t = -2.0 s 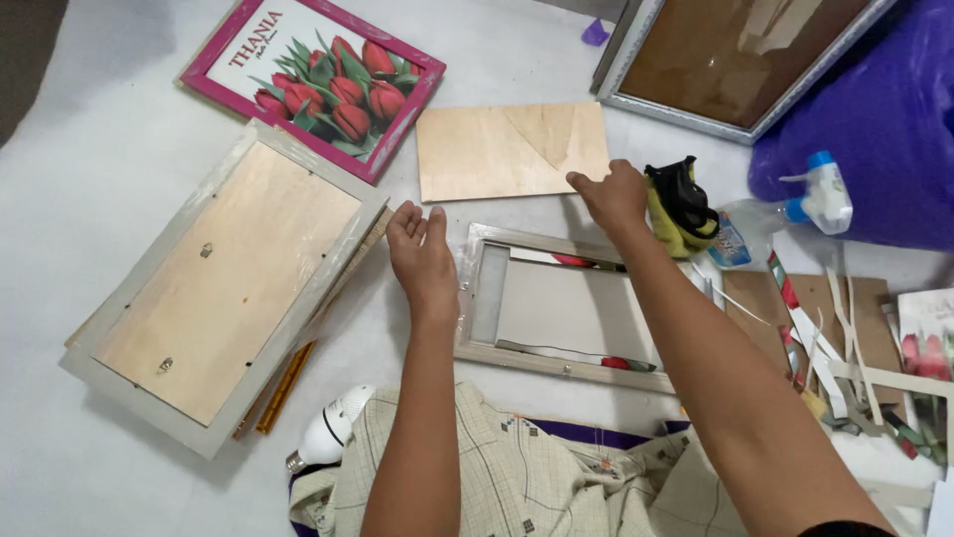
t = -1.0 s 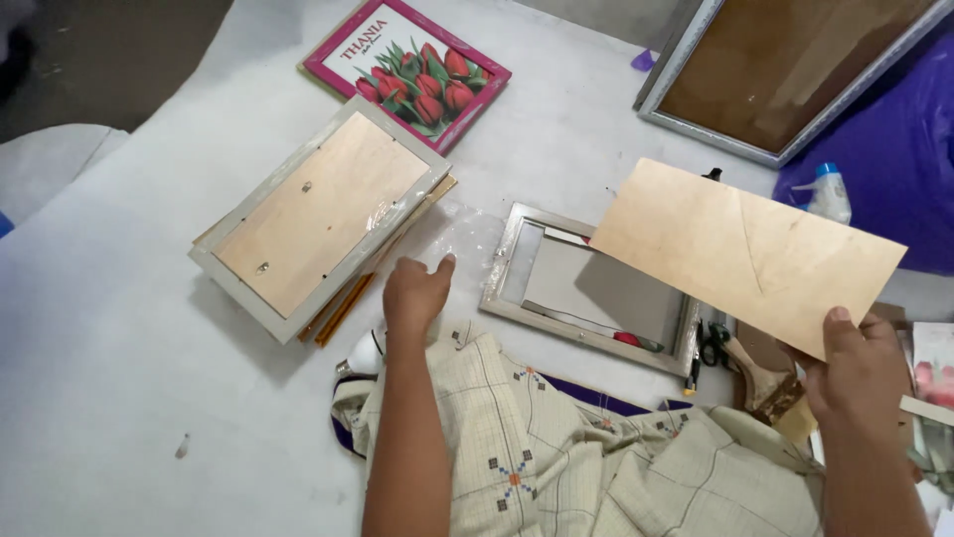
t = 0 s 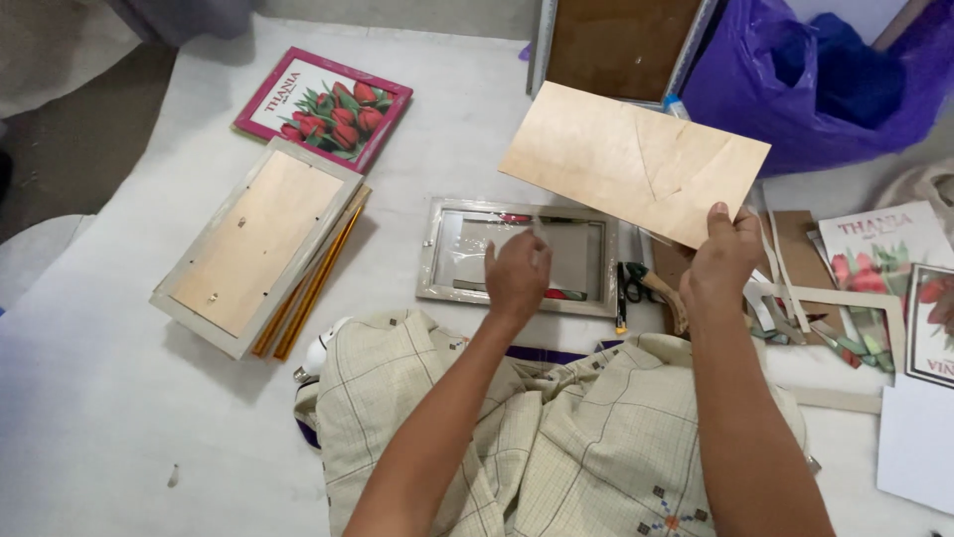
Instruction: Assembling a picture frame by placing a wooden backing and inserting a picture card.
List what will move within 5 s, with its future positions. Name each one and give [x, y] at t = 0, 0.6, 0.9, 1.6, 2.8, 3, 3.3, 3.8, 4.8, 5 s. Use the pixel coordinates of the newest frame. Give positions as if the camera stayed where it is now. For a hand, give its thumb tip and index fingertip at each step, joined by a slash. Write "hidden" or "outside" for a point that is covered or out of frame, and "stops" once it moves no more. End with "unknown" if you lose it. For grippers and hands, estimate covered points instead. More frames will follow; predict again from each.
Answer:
plywood backing board: [634, 164] [612, 167] [520, 230] [519, 252] stops
clear plastic sheet: [504, 254] [504, 252] [497, 285] hidden hidden hidden hidden hidden hidden hidden
left hand: [549, 248]/[544, 249] [531, 288]/[535, 272] [421, 238]/[422, 240] [447, 262]/[430, 249] [452, 266]/[428, 247] [452, 266]/[428, 247] [451, 266]/[428, 248] [451, 269]/[428, 252] [448, 265]/[430, 256] [448, 262]/[431, 254]
right hand: [730, 201]/[731, 202] [707, 207]/[704, 210] [607, 234]/[608, 238] [597, 280]/[605, 264] [575, 283]/[605, 261] [575, 280]/[605, 256] [573, 277]/[603, 253] [575, 279]/[601, 262] [560, 282]/[601, 240] [563, 278]/[603, 241]

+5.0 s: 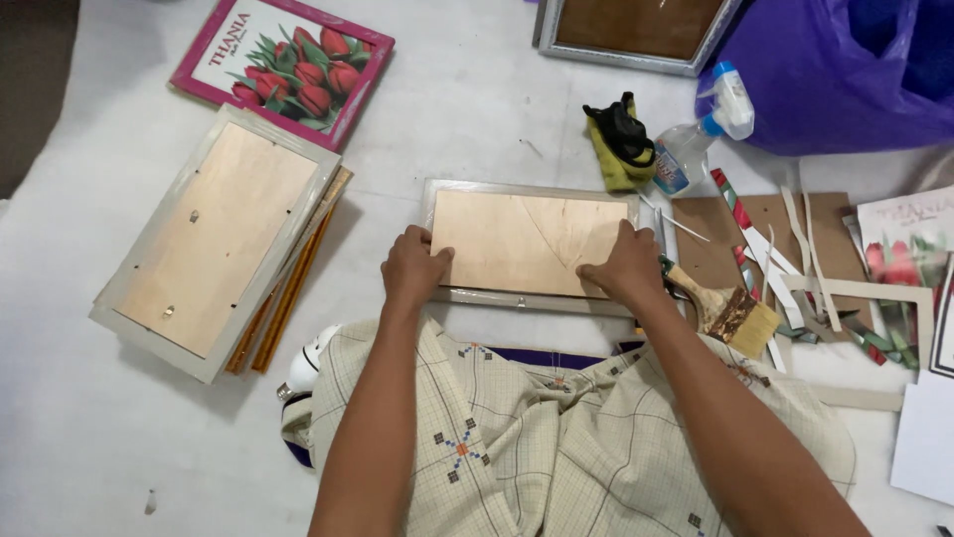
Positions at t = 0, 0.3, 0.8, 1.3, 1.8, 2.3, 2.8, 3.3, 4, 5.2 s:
plywood backing board: [529, 243] [528, 245] [528, 245] [528, 244] [529, 245] [528, 247] [523, 252] [524, 265] [526, 271] [529, 274]
left hand: [449, 253]/[429, 243] [447, 257]/[428, 241] [451, 262]/[427, 243] [452, 263]/[428, 243] [454, 265]/[429, 243] [465, 265]/[447, 229] [456, 256]/[422, 226] [533, 293]/[520, 213] [544, 313]/[539, 218] [549, 316]/[543, 223]
right hand: [581, 270]/[626, 224] [582, 269]/[628, 229] [582, 270]/[627, 234] [583, 266]/[628, 229] [583, 274]/[626, 237] [581, 278]/[627, 234] [579, 280]/[600, 209] [578, 290]/[596, 217] [601, 224]/[601, 216] [600, 226]/[606, 221]

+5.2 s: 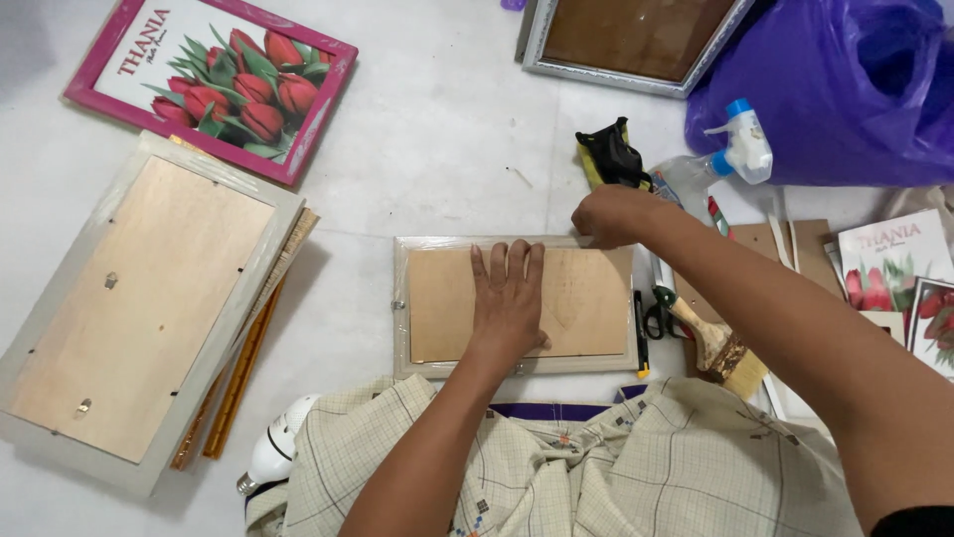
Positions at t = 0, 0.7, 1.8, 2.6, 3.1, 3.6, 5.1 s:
left hand: [541, 347]/[535, 247] [541, 347]/[534, 246] [544, 345]/[537, 248] [550, 310]/[545, 263] [545, 305]/[549, 251] [546, 341]/[545, 254] [537, 297]/[529, 246]
right hand: [588, 243]/[592, 237] [550, 243]/[551, 237] [494, 235]/[507, 223] [445, 246]/[449, 235] [468, 240]/[457, 236] [495, 236]/[486, 232] [479, 234]/[477, 226]

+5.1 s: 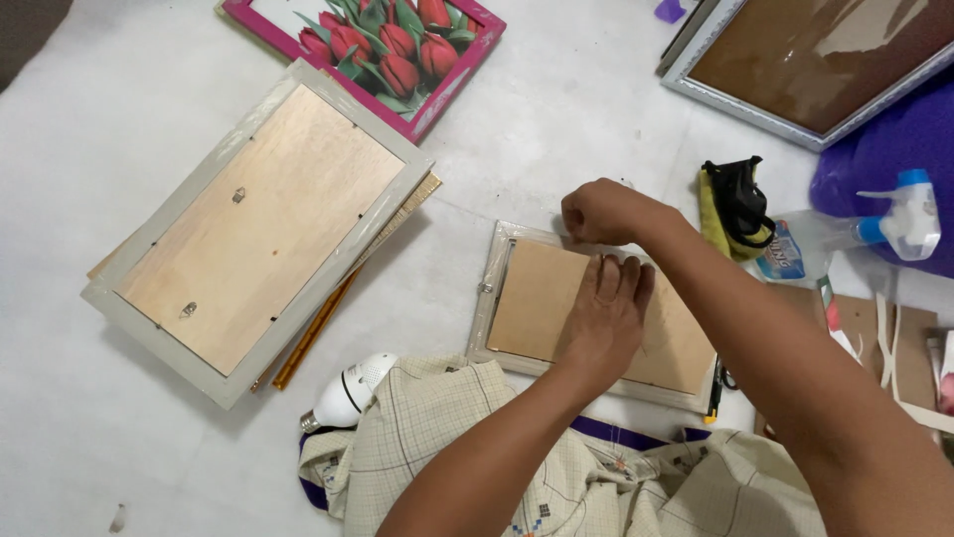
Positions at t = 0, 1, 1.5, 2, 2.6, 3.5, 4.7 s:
plywood backing board: [604, 316] [613, 360] [621, 382] [618, 378] [611, 371] [605, 372] [630, 355]
left hand: [630, 317]/[639, 266] [627, 407]/[668, 346] [662, 412]/[665, 390] [649, 400]/[662, 366] [658, 391]/[668, 359] [665, 384]/[665, 361] [656, 346]/[675, 326]
right hand: [578, 240]/[576, 232] [621, 261]/[623, 253] [653, 291]/[655, 279] [692, 304]/[699, 277] [584, 273]/[573, 271] [626, 277]/[614, 279] [743, 295]/[729, 286]

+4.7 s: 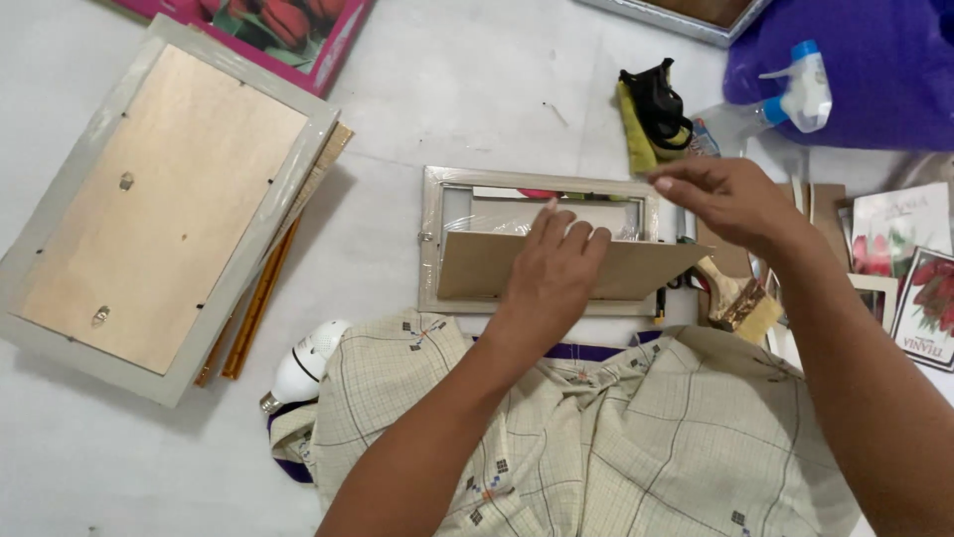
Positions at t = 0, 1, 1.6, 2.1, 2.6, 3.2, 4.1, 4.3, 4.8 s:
plywood backing board: [563, 268] [549, 283] stops
clear plastic sheet: [529, 218] [529, 218] [529, 218] [529, 218] [529, 218] [529, 218] [541, 238] [541, 243] [548, 232]
left hand: [586, 254]/[600, 230] [479, 222]/[485, 193] [489, 202]/[491, 191] [488, 189]/[472, 180] [482, 201]/[483, 179] [484, 174]/[463, 183] [504, 198]/[500, 197] [503, 221]/[499, 214] [508, 202]/[500, 181]
right hand: [661, 186]/[651, 182] [655, 287]/[627, 279] stops

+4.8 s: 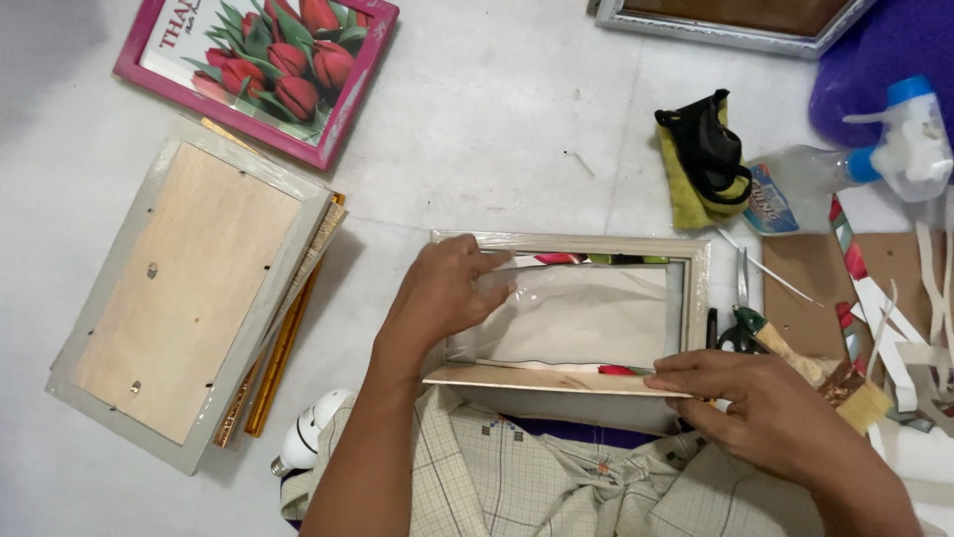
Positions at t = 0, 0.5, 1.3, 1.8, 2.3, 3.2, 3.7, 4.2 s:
plywood backing board: [555, 379] [553, 375] [563, 312] [563, 306] [566, 299] [565, 287] stops
left hand: [509, 287]/[506, 258] [419, 216]/[412, 191] [506, 294]/[512, 246] [486, 281]/[453, 245] [487, 264]/[453, 243] [472, 309]/[437, 276] [505, 323]/[458, 260] [539, 333]/[551, 291]
right hand: [692, 405]/[653, 383] [683, 396]/[652, 372] [625, 324]/[652, 248] [630, 323]/[670, 252] [646, 300]/[697, 243] [622, 354]/[617, 284] [625, 348]/[621, 294] [635, 346]/[622, 291]

